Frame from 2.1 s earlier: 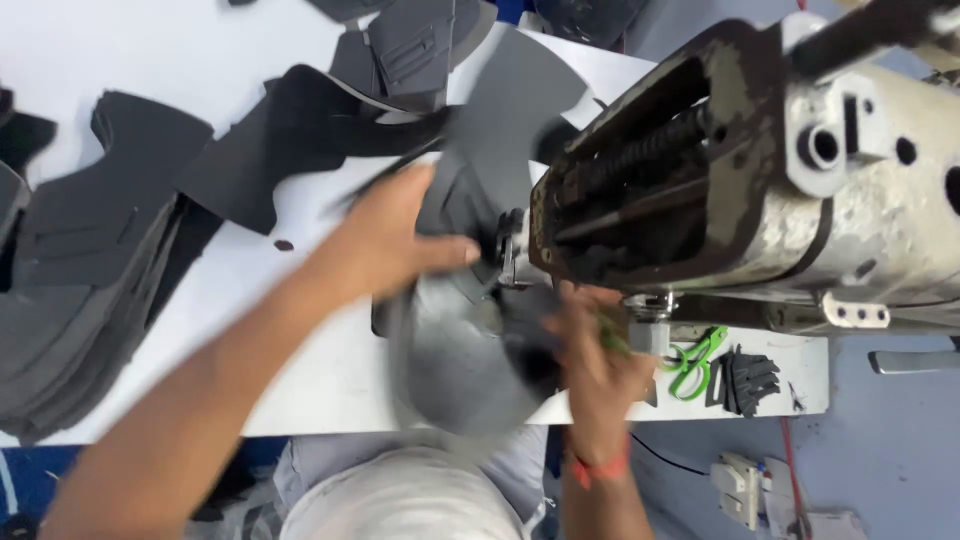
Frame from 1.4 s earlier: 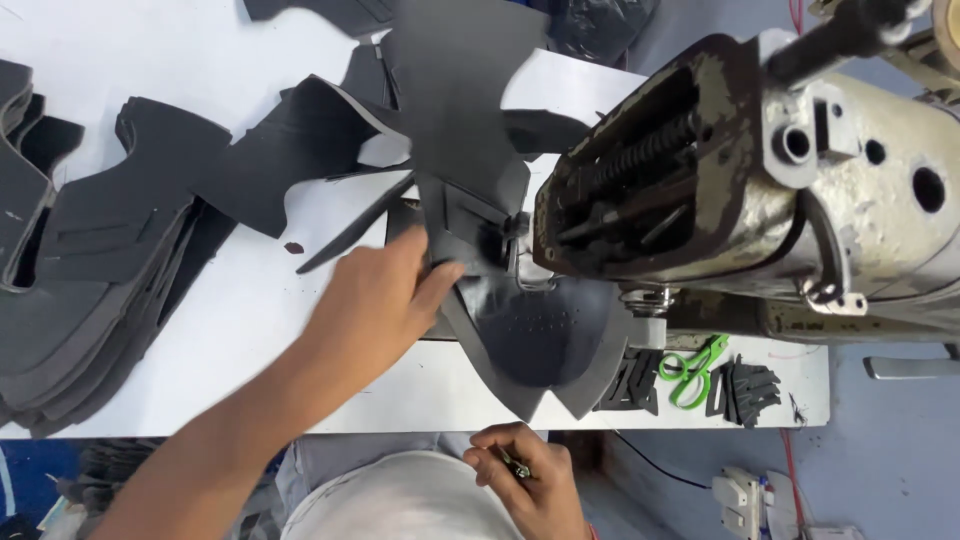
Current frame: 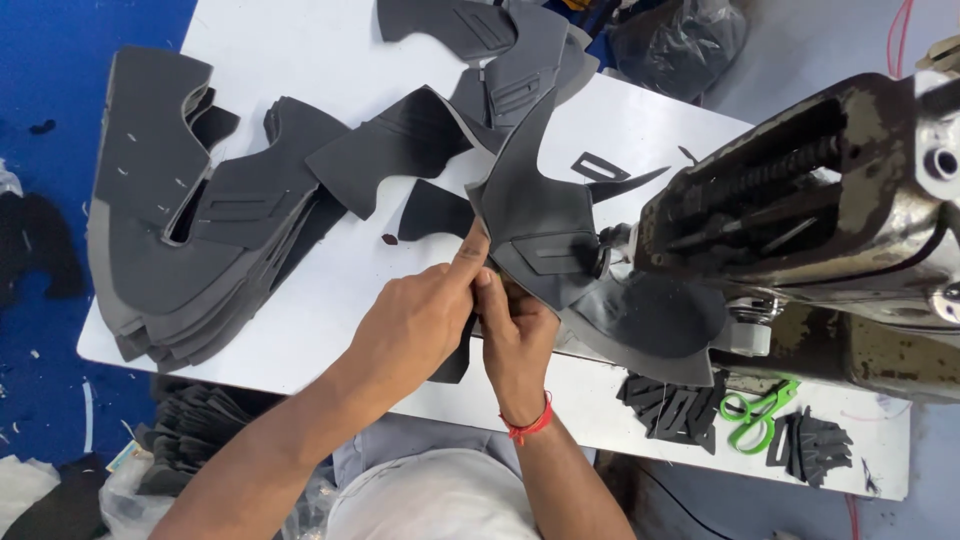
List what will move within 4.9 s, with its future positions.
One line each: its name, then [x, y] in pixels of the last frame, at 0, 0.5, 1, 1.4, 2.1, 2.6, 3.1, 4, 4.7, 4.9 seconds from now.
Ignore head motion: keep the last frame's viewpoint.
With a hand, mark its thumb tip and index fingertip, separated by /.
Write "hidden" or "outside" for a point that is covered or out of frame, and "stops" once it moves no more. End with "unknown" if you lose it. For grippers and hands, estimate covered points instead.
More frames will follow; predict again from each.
black shoe upper with grey edge: [558, 252] [555, 266] [575, 297] [581, 302] [582, 270] [573, 243] [527, 282] [550, 317] [549, 274] [549, 251]
black shoe upper with grey edge: [438, 218] [466, 59] [354, 50] stops
green-handled thread snips: [508, 332] [509, 378] [652, 319] [655, 318] [640, 323] [641, 308] [629, 358] [664, 324] [662, 306] [659, 312]
left hand: [466, 289]/[481, 209] [421, 99]/[451, 31] [580, 296]/[579, 251] [583, 289]/[577, 245] [588, 284]/[593, 206] [577, 215]/[572, 177] [553, 421]/[576, 392] [568, 293]/[572, 233] [587, 224]/[609, 171] [588, 208]/[616, 165]
right hand: [489, 277]/[473, 279] [490, 365]/[508, 316] [616, 300]/[623, 280] [619, 294]/[617, 287] [604, 303]/[617, 280] [616, 288]/[617, 288] [597, 342]/[627, 293] [633, 305]/[639, 279] [637, 313]/[632, 282] [653, 294]/[656, 272]

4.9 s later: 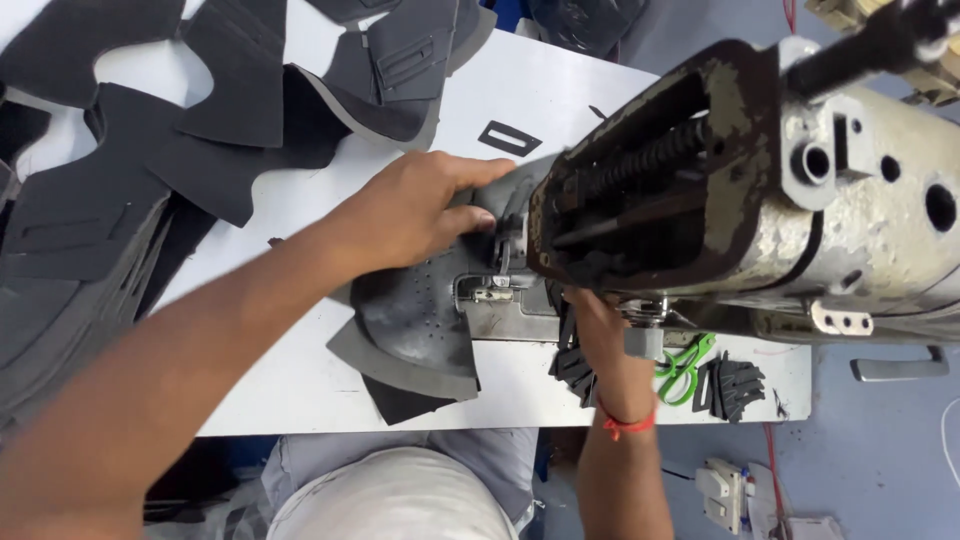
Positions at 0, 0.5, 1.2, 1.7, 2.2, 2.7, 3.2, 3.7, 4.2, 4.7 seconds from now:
black shoe upper with grey edge: [458, 262] [475, 210] [479, 312] [472, 283] [478, 243] [515, 200] [489, 246] stops
black shoe upper with grey edge: [53, 255] [53, 255] [53, 255] [53, 255] [53, 255] [53, 255] [53, 255] outside outside [514, 423]
green-handled thread snips: [589, 305] [578, 332] [560, 377] [580, 350] [587, 313] [565, 343] [633, 346] [702, 384] [790, 473] [619, 473]
small black slotted patch: hidden hidden hidden hidden hidden hidden hidden hidden [762, 390] [551, 419]
left hand: [488, 216]/[514, 162] [476, 272]/[490, 253] [477, 291]/[483, 267] [467, 332]/[461, 235] [479, 280]/[480, 183] [489, 235]/[497, 156] [27, 246]/[9, 236] outside outside/[288, 518] [489, 413]/[485, 355]
right hand: [581, 287]/[580, 264] [607, 301]/[610, 285] [519, 366]/[529, 352] [541, 334]/[553, 305] [556, 286]/[553, 295] [552, 319]/[549, 324] [616, 347]/[635, 337] [666, 360]/[681, 353] [746, 428]/[749, 433] [577, 456]/[589, 435]

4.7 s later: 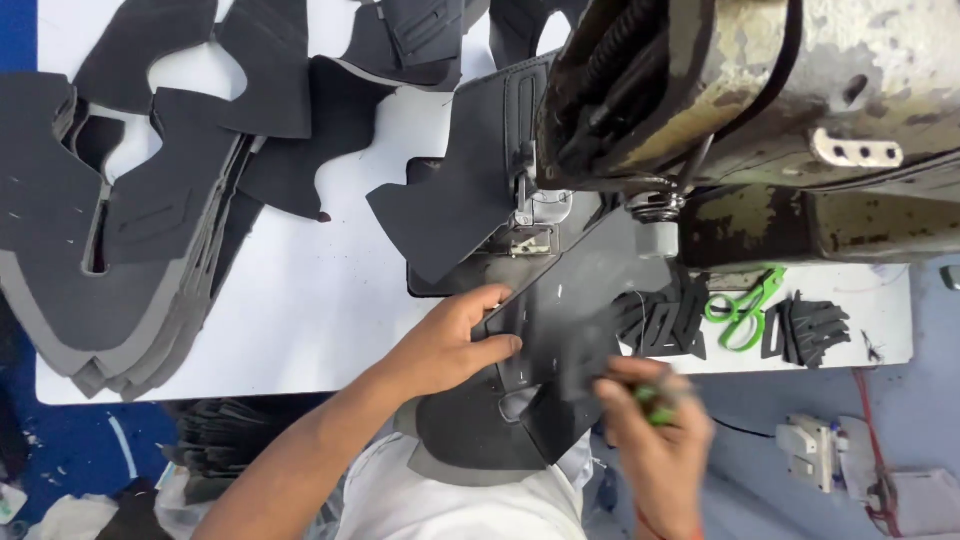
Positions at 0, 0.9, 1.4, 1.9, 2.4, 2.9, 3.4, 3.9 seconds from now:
black shoe upper with grey edge: [540, 353] [538, 344] [554, 346] [548, 350] [522, 363] stops
green-handled thread snips: [657, 402] [771, 405] [761, 362] [752, 324] [611, 363] [653, 343] [614, 358] [609, 350]
small black slotted patch: [588, 360] [750, 318] [751, 307] stops
small black slotted patch: hidden hidden hidden [712, 305] [543, 343] [530, 336] stops
left hand: [515, 344]/[511, 293] [523, 329]/[517, 314] [520, 335]/[505, 331] [522, 335]/[517, 314] [514, 342]/[521, 303] [523, 340]/[515, 328] [524, 340]/[497, 330] [518, 335]/[492, 316]
right hand: [612, 387]/[624, 367] [729, 365]/[740, 363] [688, 344]/[676, 316] [706, 325]/[727, 297] [567, 357]/[597, 306] [605, 332]/[616, 321] [575, 352]/[577, 341] [573, 341]/[586, 325]

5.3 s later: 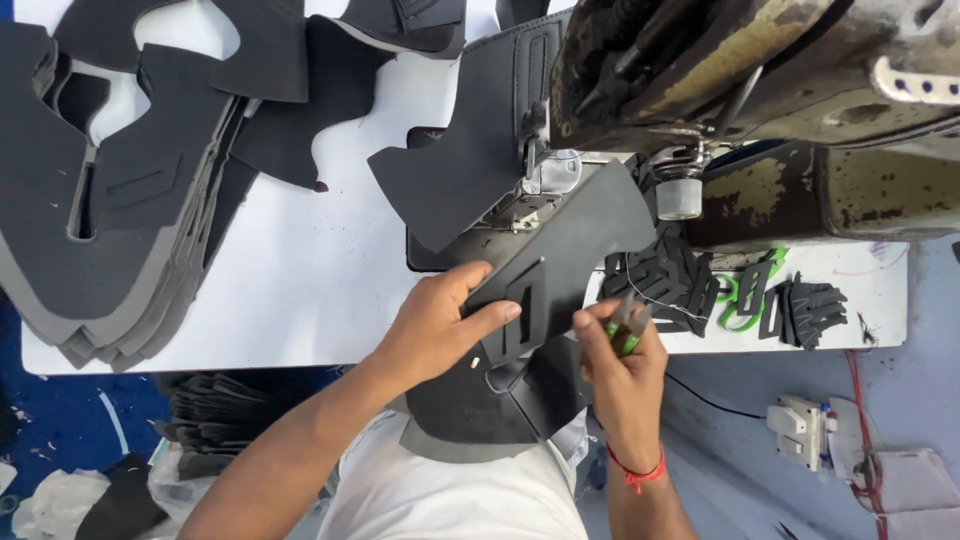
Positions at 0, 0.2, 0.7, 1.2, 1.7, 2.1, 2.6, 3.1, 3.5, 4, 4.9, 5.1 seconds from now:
black shoe upper with grey edge: [487, 127] [487, 127] [487, 127] [487, 127] [487, 127] [487, 127] [487, 127] [487, 127] [487, 127] [487, 127] [261, 71] [266, 77]
black shoe upper with grey edge: [522, 342] [523, 338] [526, 343] [524, 343] [522, 332] [490, 286] [483, 263] [485, 260] [482, 248] [480, 208] [501, 166] [503, 168]
green-handled thread snips: [626, 328] [629, 337] [599, 339] [594, 343] [589, 344] [577, 287] [573, 264] [576, 251] [576, 260] [577, 215] [574, 391] [549, 374]
small black slotted patch: [523, 309] [522, 307] [527, 315] [528, 317] [522, 313] [499, 252] [492, 236] [501, 225] [497, 218] [497, 170] [483, 126] [487, 130]
left hand: [515, 311]/[493, 293] [515, 308]/[491, 299] [520, 322]/[493, 294] [522, 323]/[504, 300] [525, 294]/[510, 269] [507, 218]/[495, 213] [500, 194]/[486, 198] [510, 206]/[485, 159] [518, 200]/[489, 137] [505, 180]/[495, 110] [487, 155]/[462, 113] [449, 131]/[448, 161]
right hand: [579, 321]/[587, 323] [594, 325]/[598, 324] [543, 337]/[576, 342] [545, 345]/[549, 326] [539, 346]/[548, 336] [519, 290]/[525, 247] [512, 267]/[523, 225] [517, 253]/[529, 227] [523, 250]/[552, 234] [531, 204]/[552, 199] [538, 381]/[543, 372] [517, 372]/[522, 365]

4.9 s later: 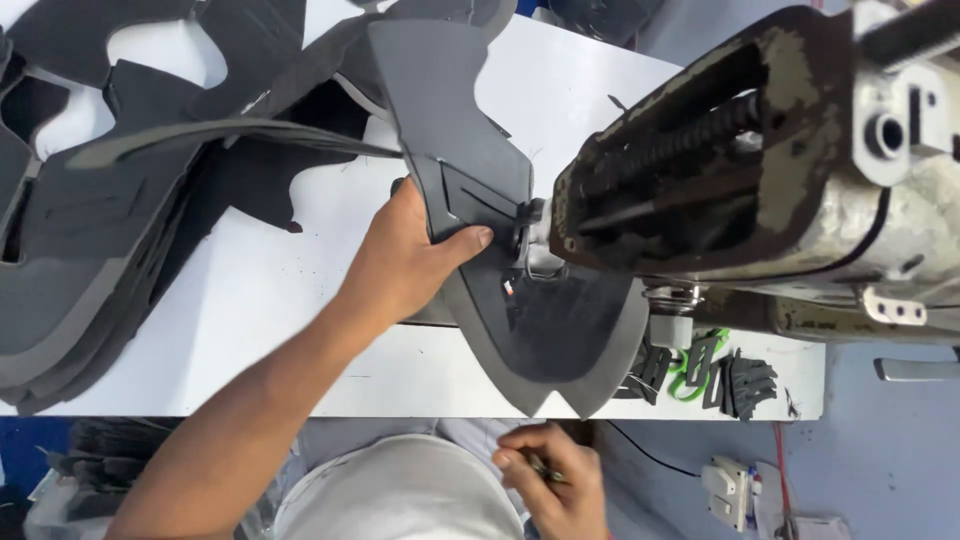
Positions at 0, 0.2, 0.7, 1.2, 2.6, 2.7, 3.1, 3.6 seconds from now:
black shoe upper with grey edge: [255, 135] [256, 135] [406, 76] [373, 91] [240, 44] stops
black shoe upper with grey edge: [495, 247] [493, 243] [488, 263] [493, 263] [507, 313] [508, 311] [507, 283] [500, 247]
green-handled thread snips: [543, 465] [518, 445] [467, 350] hidden [586, 321] [585, 322] [584, 325] [583, 301]
small black slotted patch: [480, 207] [481, 205] [475, 229] [474, 237] [487, 279] [488, 280] [495, 261] [500, 226]
left hand: [483, 237]/[459, 189] [446, 206]/[437, 226] [395, 159]/[384, 93] [377, 188]/[363, 119] [511, 301]/[496, 240] [510, 304]/[497, 235] [518, 295]/[500, 204] [512, 279]/[489, 163]
right hand: [508, 453]/[513, 443] [487, 442]/[492, 433] [466, 360]/[466, 355] [401, 248]/[400, 277] [551, 304]/[553, 299] [549, 312]/[556, 288] [541, 310]/[560, 275] [552, 275]/[550, 268]

